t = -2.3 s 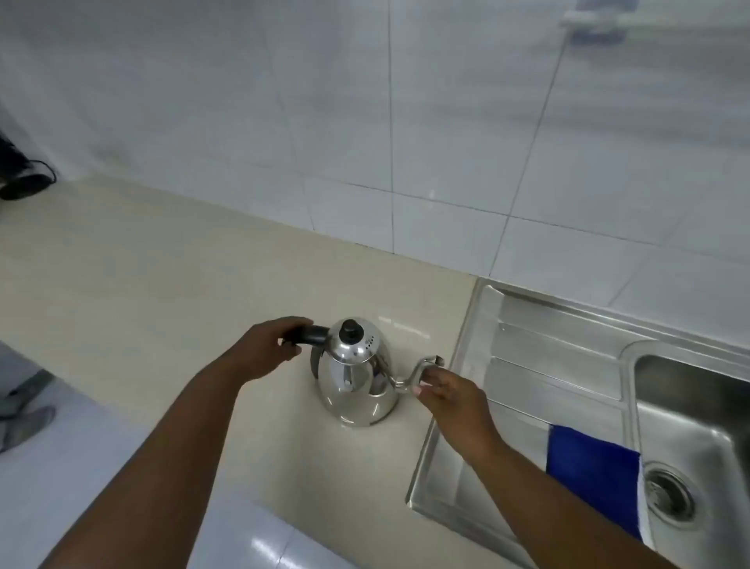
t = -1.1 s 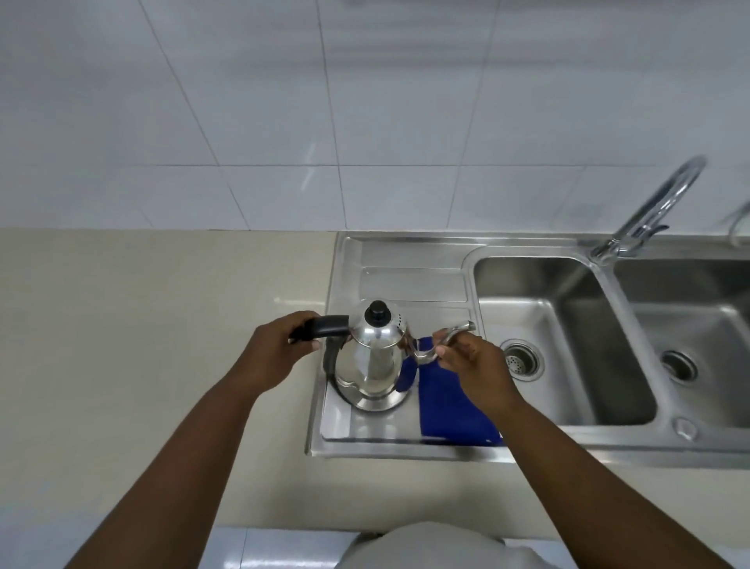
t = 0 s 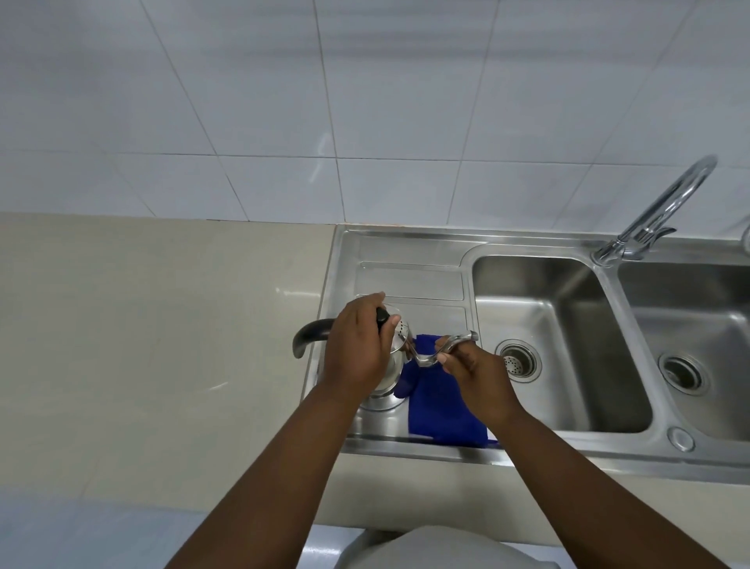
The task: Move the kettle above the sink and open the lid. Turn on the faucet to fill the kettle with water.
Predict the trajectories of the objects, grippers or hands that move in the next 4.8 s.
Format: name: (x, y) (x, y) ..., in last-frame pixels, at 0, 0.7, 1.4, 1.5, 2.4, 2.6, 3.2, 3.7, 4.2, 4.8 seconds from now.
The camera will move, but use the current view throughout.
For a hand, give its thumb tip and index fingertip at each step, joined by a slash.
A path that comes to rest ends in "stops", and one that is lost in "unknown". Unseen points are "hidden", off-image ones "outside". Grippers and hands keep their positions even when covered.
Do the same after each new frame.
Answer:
steel gooseneck kettle: (391, 366) (379, 355) (377, 357) (377, 356) (389, 342) (450, 324) (613, 325) (607, 300) (595, 292) (589, 292)
steel kettle lid with black knob: (386, 321) (349, 320) (271, 388) (271, 388) (264, 390) stops
chrome faucet lever: (659, 236) (659, 236) (659, 236) (659, 236) (659, 236) (659, 236) (659, 236) (659, 236) (655, 250) (673, 250)
left hand: (393, 316)/(383, 298) (341, 309)/(337, 281) (270, 388)/(262, 367) (269, 389)/(261, 366) (334, 328)/(336, 301) (392, 315)/(394, 283) (566, 310)/(565, 293) (563, 289)/(563, 275) (554, 280)/(551, 265) (550, 278)/(545, 264)
right hand: (441, 357)/(437, 347) (443, 357)/(438, 349) (441, 358)/(436, 351) (438, 355)/(436, 351) (458, 345)/(453, 336) (520, 328)/(513, 320) (678, 320)/(674, 316) (701, 276)/(692, 258) (688, 274)/(667, 249) (653, 283)/(644, 283)

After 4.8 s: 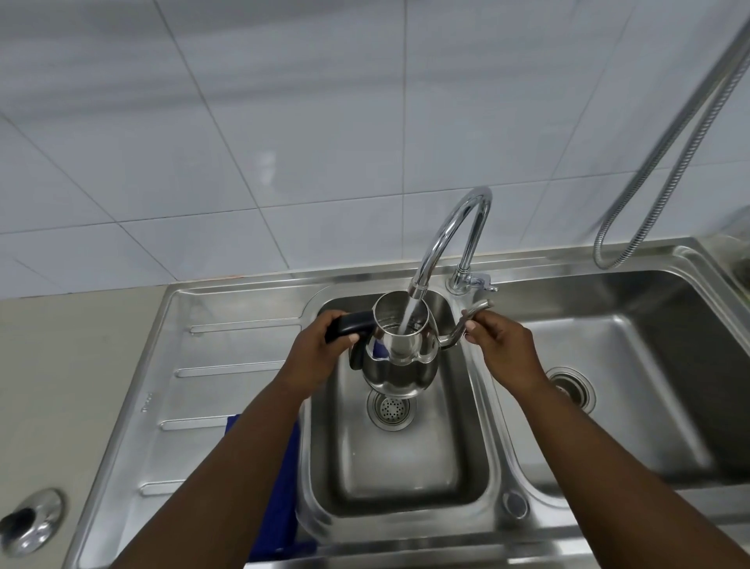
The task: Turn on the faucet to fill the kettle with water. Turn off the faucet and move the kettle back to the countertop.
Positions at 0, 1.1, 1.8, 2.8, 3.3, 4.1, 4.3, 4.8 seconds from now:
steel gooseneck kettle: (401, 346) (399, 342) (399, 339) (389, 350) (313, 408) (111, 475) (118, 474) (138, 459)
chrome faucet lever: (486, 285) (486, 285) (490, 285) (488, 263) stops
left hand: (354, 337)/(351, 320) (353, 333)/(350, 316) (351, 332)/(350, 316) (341, 342)/(341, 326) (253, 398)/(253, 376) (41, 474)/(53, 435) (51, 474)/(61, 438) (26, 528)/(26, 489)
right hand: (469, 326)/(463, 326) (467, 321)/(461, 324) (483, 334)/(497, 291) (457, 342)/(446, 329) (399, 391)/(390, 385) (203, 457)/(196, 443) (209, 459)/(201, 444) (210, 457)/(207, 442)

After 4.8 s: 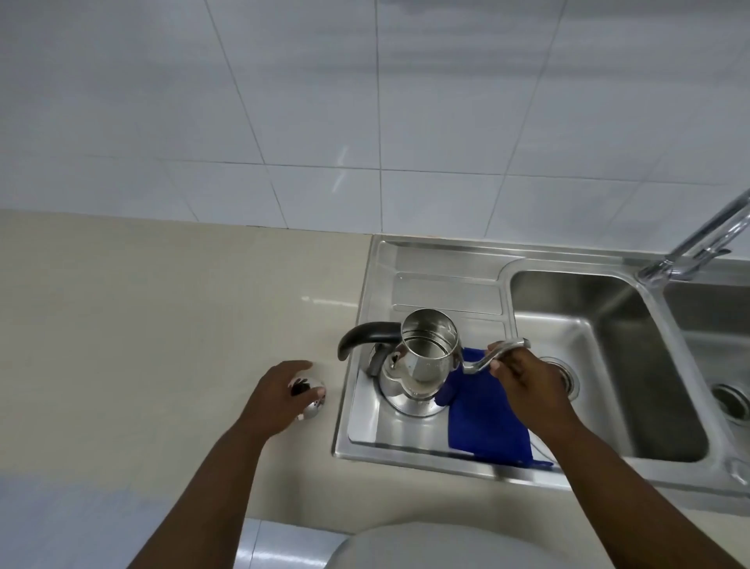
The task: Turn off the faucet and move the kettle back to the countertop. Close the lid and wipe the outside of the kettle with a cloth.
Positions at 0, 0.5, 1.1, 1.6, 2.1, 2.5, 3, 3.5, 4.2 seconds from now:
steel gooseneck kettle: (421, 358) (420, 358) (424, 371) (424, 371) (424, 372) (424, 374) (434, 373) stops
steel kettle lid with black knob: (307, 393) (316, 342) (432, 333) (433, 333) (432, 334) (433, 337) (436, 336) stops
blue cloth: (486, 413) (486, 413) (486, 413) (486, 413) (486, 413) (486, 413) (478, 398) (458, 388) (459, 360)
left hand: (322, 395)/(313, 367) (315, 352)/(312, 323) (436, 333)/(431, 306) (436, 330)/(427, 316) (437, 334)/(436, 317) (446, 340)/(448, 326) (443, 334)/(450, 312) (441, 333)/(446, 309) (432, 320)/(438, 297)
right hand: (495, 365)/(488, 353) (493, 365)/(486, 352) (495, 365)/(487, 353) (495, 364)/(486, 354) (494, 364)/(487, 355) (471, 321)/(459, 313) (461, 419)/(481, 374) (469, 363)/(462, 355) (456, 353)/(463, 326)

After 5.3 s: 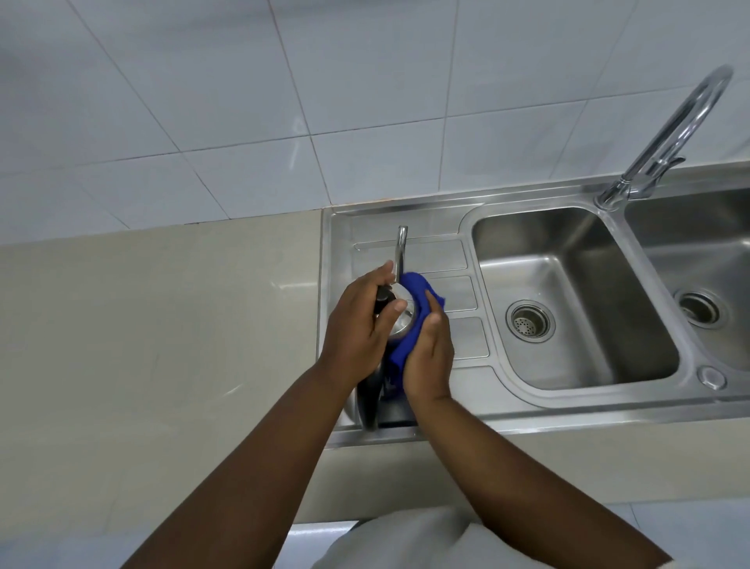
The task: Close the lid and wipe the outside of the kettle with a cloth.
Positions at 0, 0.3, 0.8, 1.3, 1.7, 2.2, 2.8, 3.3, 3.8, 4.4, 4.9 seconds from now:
blue cloth: (411, 328) (423, 340) (427, 322) (412, 316) (412, 341) (410, 326) (430, 328) (421, 316) (425, 303) (421, 299) (424, 318)
left hand: (399, 300)/(393, 267) (401, 299)/(399, 263) (414, 302)/(404, 259) (402, 292)/(386, 256) (405, 291)/(374, 251) (400, 282)/(376, 242) (403, 281)/(382, 241) (410, 282)/(360, 252) (410, 281)/(365, 253) (412, 283)/(375, 258) (415, 302)/(391, 262)
right hand: (436, 310)/(426, 291) (429, 344)/(442, 313) (435, 288)/(415, 275) (414, 325)/(420, 283) (405, 360)/(430, 314) (424, 259)/(391, 269) (423, 266)/(391, 283) (420, 306)/(404, 275) (427, 321)/(407, 284) (425, 299)/(403, 273) (434, 283)/(400, 290)

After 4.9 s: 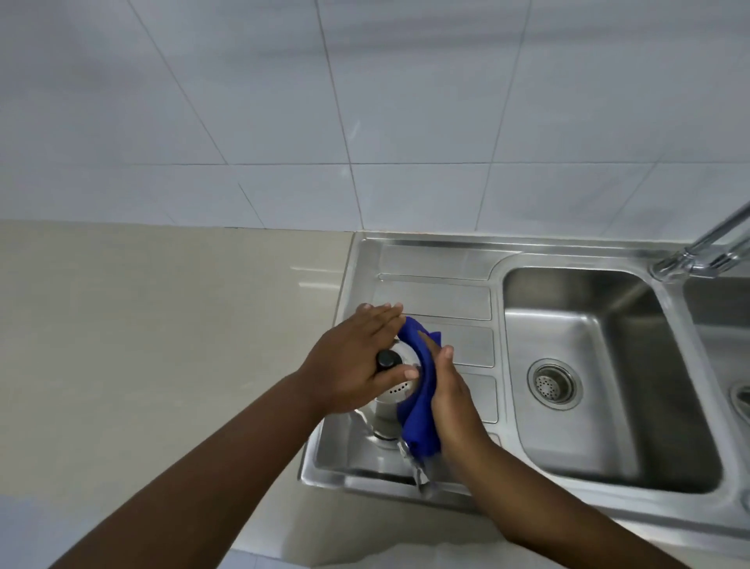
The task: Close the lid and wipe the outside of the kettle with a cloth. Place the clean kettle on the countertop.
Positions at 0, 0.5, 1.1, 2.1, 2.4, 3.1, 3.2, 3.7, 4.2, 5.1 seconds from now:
steel gooseneck kettle: (386, 405) (382, 411) (365, 413) (374, 400) (378, 403) (389, 394) (386, 394) (401, 387) (396, 391) (362, 368)
steel kettle lid with black knob: (391, 367) (391, 365) (391, 358) (395, 353) (398, 350) (400, 357) (398, 351) (406, 348) (403, 351) (367, 326)
blue cloth: (421, 389) (426, 395) (403, 392) (408, 385) (415, 368) (420, 395) (413, 383) (472, 412) (473, 428) (474, 449)
left hand: (416, 368)/(404, 313) (407, 376)/(411, 312) (394, 367)/(406, 315) (403, 363)/(405, 312) (405, 359)/(401, 310) (406, 362)/(404, 311) (409, 362)/(408, 311) (417, 374)/(431, 308) (407, 375)/(434, 312) (290, 356)/(297, 338)
right hand: (443, 347)/(409, 341) (425, 313)/(387, 336) (439, 338)/(398, 345) (404, 404)/(434, 356) (417, 378)/(439, 339) (410, 408)/(446, 373) (404, 400)/(437, 359) (468, 458)/(470, 406) (440, 428)/(460, 394) (447, 353)/(438, 343)

